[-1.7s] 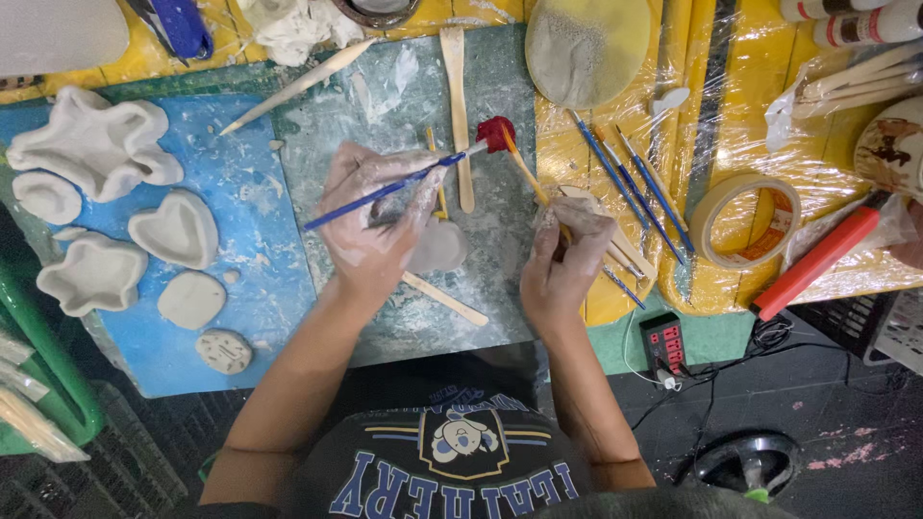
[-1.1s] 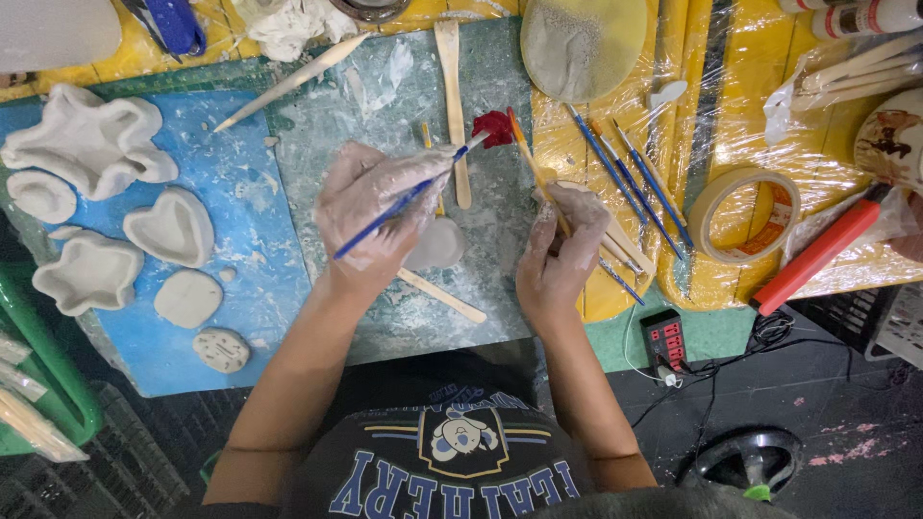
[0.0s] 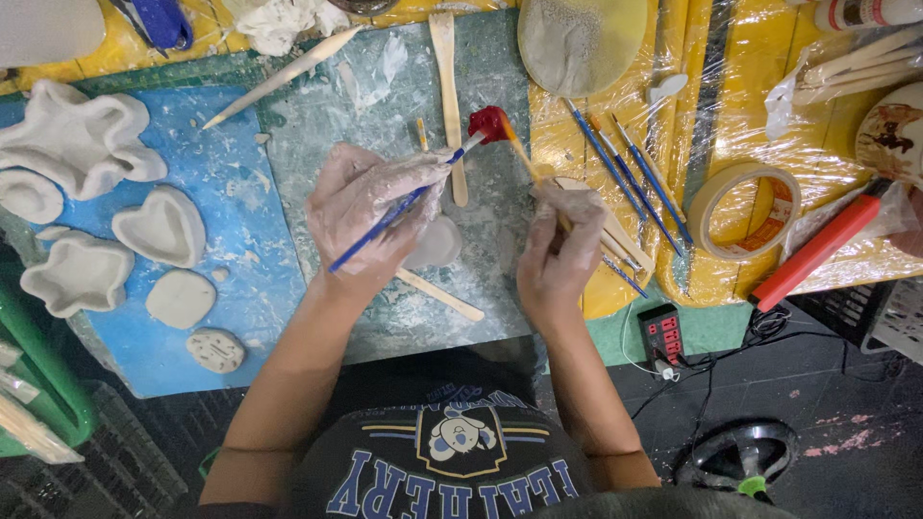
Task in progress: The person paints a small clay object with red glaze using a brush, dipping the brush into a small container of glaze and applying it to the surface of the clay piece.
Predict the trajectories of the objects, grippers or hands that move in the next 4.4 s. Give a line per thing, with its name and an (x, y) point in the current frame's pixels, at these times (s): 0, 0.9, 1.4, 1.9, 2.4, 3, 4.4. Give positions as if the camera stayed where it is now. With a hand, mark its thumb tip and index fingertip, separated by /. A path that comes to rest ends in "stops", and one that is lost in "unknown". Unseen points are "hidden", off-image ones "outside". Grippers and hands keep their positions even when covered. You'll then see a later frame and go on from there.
long blue paintbrush: (410, 200) (400, 183) (397, 176) (393, 176) (389, 174) (399, 177) (406, 188)
short yellow paintbrush with red tip: (534, 176) (526, 178) (535, 182) (534, 162) (518, 161) (541, 186) (537, 187)
left hand: (445, 187)/(433, 167) (433, 171)/(418, 152) (430, 167)/(417, 150) (427, 171)/(412, 147) (429, 169)/(408, 150) (425, 170)/(417, 150) (433, 170)/(428, 160)
right hand: (551, 206)/(556, 191) (543, 216)/(552, 196) (555, 219)/(561, 203) (546, 206)/(550, 182) (531, 211)/(535, 185) (567, 222)/(568, 203) (562, 222)/(567, 207)

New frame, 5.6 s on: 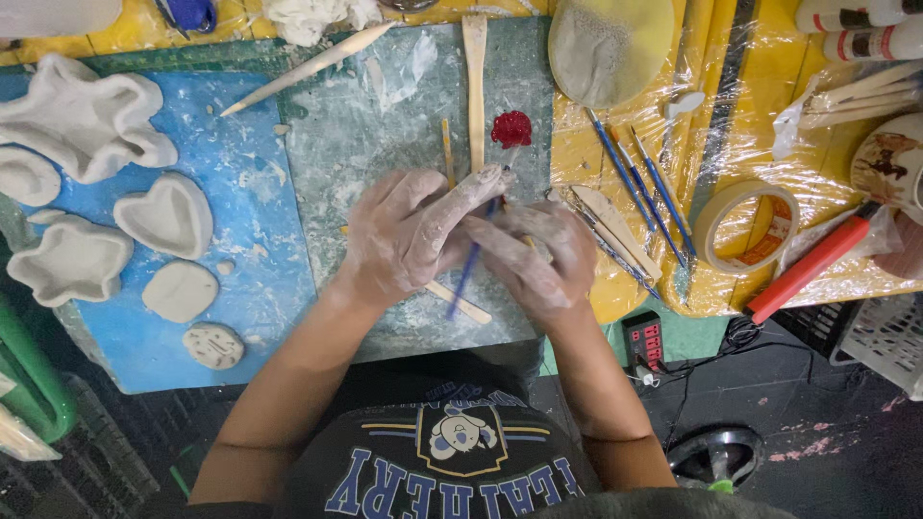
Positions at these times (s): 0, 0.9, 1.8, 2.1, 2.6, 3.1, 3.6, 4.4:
long blue paintbrush: (475, 251) (626, 214) (612, 225) (609, 237) (602, 234) (604, 242) (602, 239) (604, 234)
short yellow paintbrush with red tip: (531, 242) (513, 232) stops
left hand: (478, 222)/(486, 175) (217, 89)/(189, 32) (263, 105)/(302, 138) (244, 100)/(297, 134) (241, 93)/(293, 138) (235, 94)/(293, 141) (239, 87)/(295, 137) (364, 119)/(362, 140)
right hand: (471, 244)/(476, 226) (602, 184)/(607, 173) (579, 205)/(601, 181) (580, 211)/(578, 192) (570, 212)/(575, 187) (565, 222)/(571, 199) (567, 223)/(571, 198) (569, 214)/(568, 187)

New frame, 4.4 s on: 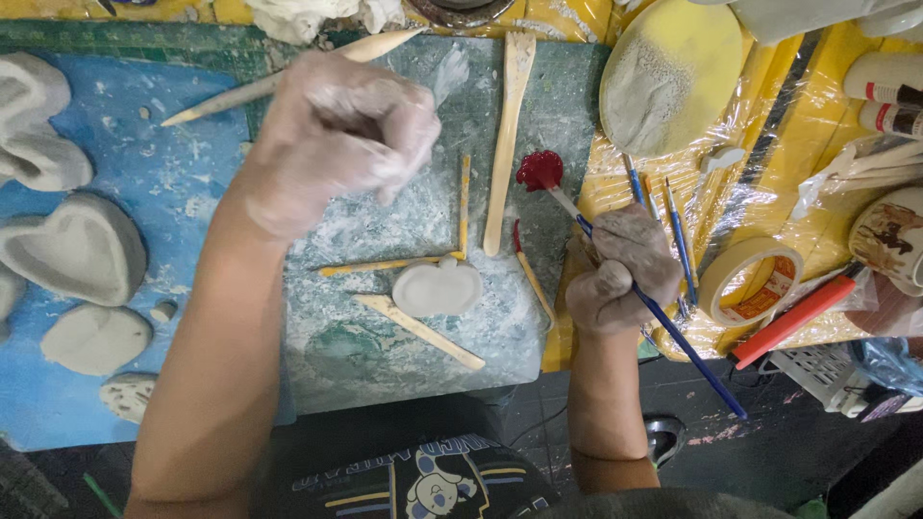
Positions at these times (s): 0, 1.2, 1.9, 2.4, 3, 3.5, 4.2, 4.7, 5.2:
long blue paintbrush: (645, 297) (655, 284) (670, 288) (653, 289) (652, 295) (664, 301) (711, 263) (699, 254) (643, 298)
left hand: (404, 158)/(390, 176) (481, 177)/(461, 180) (485, 172)/(463, 174) (489, 165)/(464, 169) (488, 164)/(467, 167) (499, 169)/(469, 159) (501, 169)/(478, 154) (496, 138)/(477, 122) (496, 119)/(488, 101)
right hand: (615, 275)/(600, 233) (618, 270)/(614, 231) (640, 263)/(640, 230) (614, 263)/(620, 224) (612, 263)/(626, 230) (628, 276)/(623, 240) (715, 257)/(697, 226) (727, 264)/(760, 242) (654, 312)/(646, 302)

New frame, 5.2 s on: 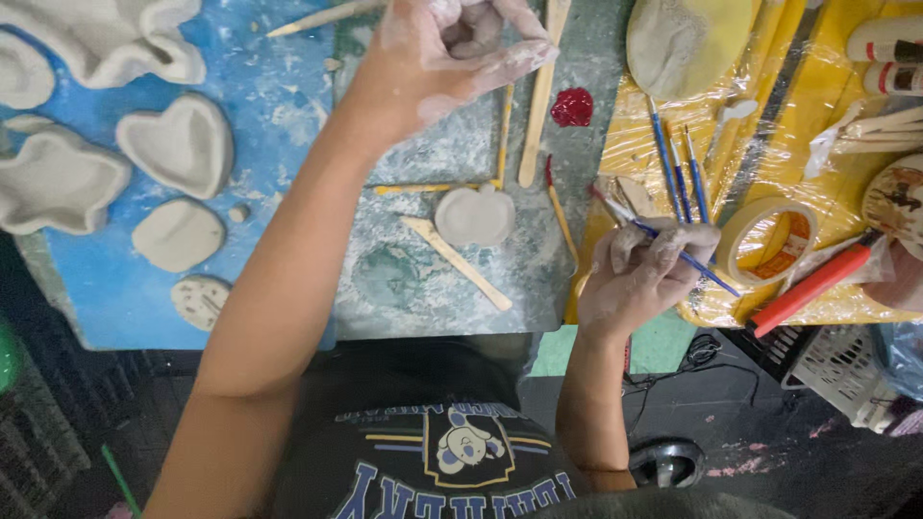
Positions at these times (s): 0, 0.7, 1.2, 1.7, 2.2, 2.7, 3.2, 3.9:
long blue paintbrush: (663, 241) (667, 366) (647, 396) (635, 393) (629, 396) (662, 379) (657, 336) (634, 323)
left hand: (538, 55)/(532, 39) (499, 304)/(485, 296) (516, 293)/(495, 278) (519, 295)/(497, 285) (522, 299)/(499, 284) (511, 297)/(500, 278) (522, 274)/(511, 262) (452, 211)/(428, 216)
right hand: (673, 249)/(666, 248) (644, 360)/(646, 337) (607, 390)/(625, 354) (593, 381)/(613, 349) (597, 382)/(613, 354) (649, 381)/(647, 352) (610, 362)/(625, 336) (641, 370)/(602, 288)

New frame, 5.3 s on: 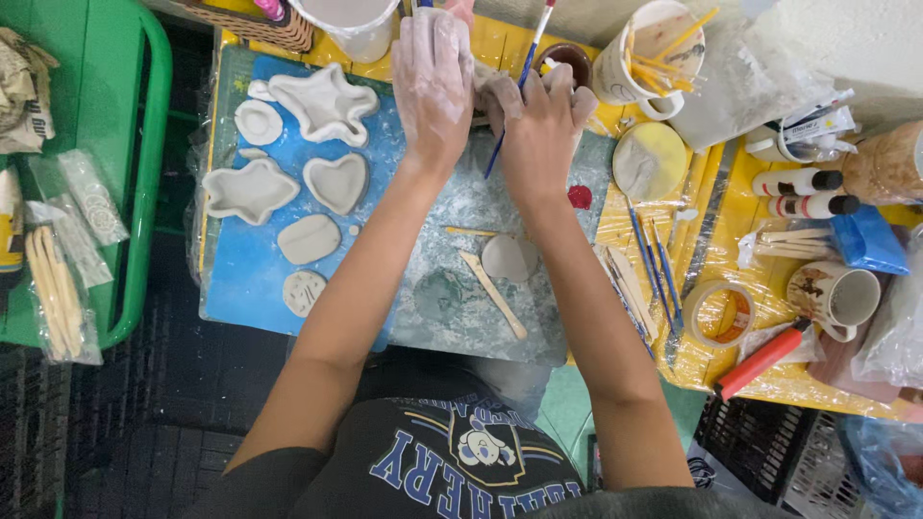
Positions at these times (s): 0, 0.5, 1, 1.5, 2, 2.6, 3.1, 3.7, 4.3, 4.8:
long blue paintbrush: (521, 85) (529, 85) (526, 82) (602, 142) (523, 86) (565, 92) (549, 88) (538, 98) (543, 91) (538, 89)
crumpled white tissue: (483, 84) (491, 83) (491, 82) (509, 90) (488, 84) (499, 76) (502, 65) (488, 82) (499, 79) (498, 79)
left hand: (466, 43)/(461, 28) (469, 36)/(468, 6) (473, 42)/(466, 14) (512, 88)/(468, 82) (465, 67)/(440, 63) (469, 37)/(460, 25) (490, 49)/(464, 27) (469, 50)/(457, 29) (488, 60)/(461, 50) (480, 58)/(450, 55)
right hand: (497, 104)/(499, 88) (502, 108)/(500, 85) (506, 93)/(502, 69) (542, 150)/(553, 136) (506, 106)/(507, 72) (512, 96)/(530, 80) (493, 94)/(510, 73) (486, 115)/(492, 97) (492, 97)/(495, 87) (498, 107)/(508, 80)

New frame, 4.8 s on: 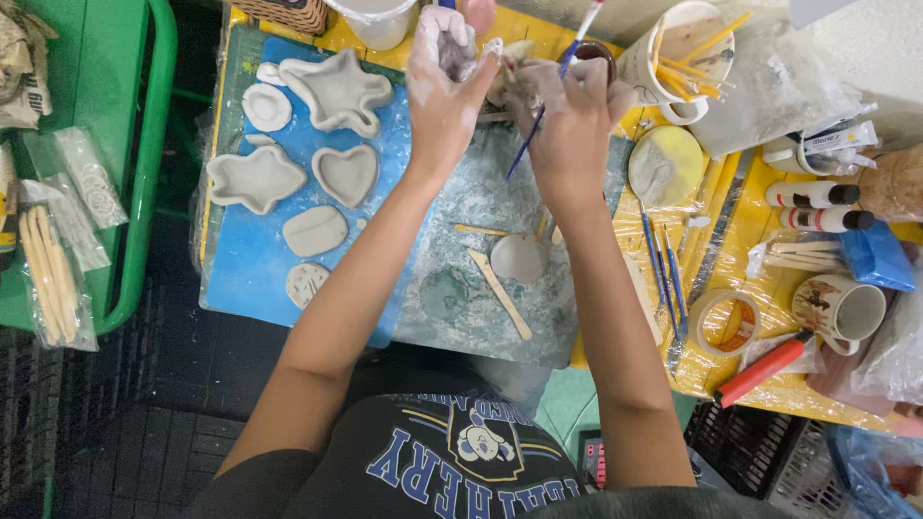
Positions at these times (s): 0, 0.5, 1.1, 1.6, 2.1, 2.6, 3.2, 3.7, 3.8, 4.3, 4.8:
long blue paintbrush: (555, 87) (664, 240) (662, 276) (615, 295) (581, 221) (573, 209) (574, 206) (571, 205) (572, 205) (572, 205) (561, 204)
short yellow paintbrush with red tip: (544, 222) (544, 222) (544, 222) (544, 222) (600, 251) (632, 237) (633, 223) (629, 215) stops
left hand: (496, 52)/(464, 47) (499, 115)/(470, 99) (584, 253)/(584, 234) (599, 282)/(599, 278) (568, 238)/(577, 217) (567, 223)/(579, 202) (573, 216)/(583, 197) (565, 216)/(575, 198) (568, 216)/(576, 197) (566, 218)/(576, 197) (558, 214)/(564, 199)
right hand: (512, 104)/(524, 77) (705, 202)/(634, 219) (656, 268)/(670, 273) (603, 287)/(618, 299) (582, 277)/(606, 269) (624, 274)/(633, 270) (630, 253)/(630, 240) (623, 246)/(622, 230) stops

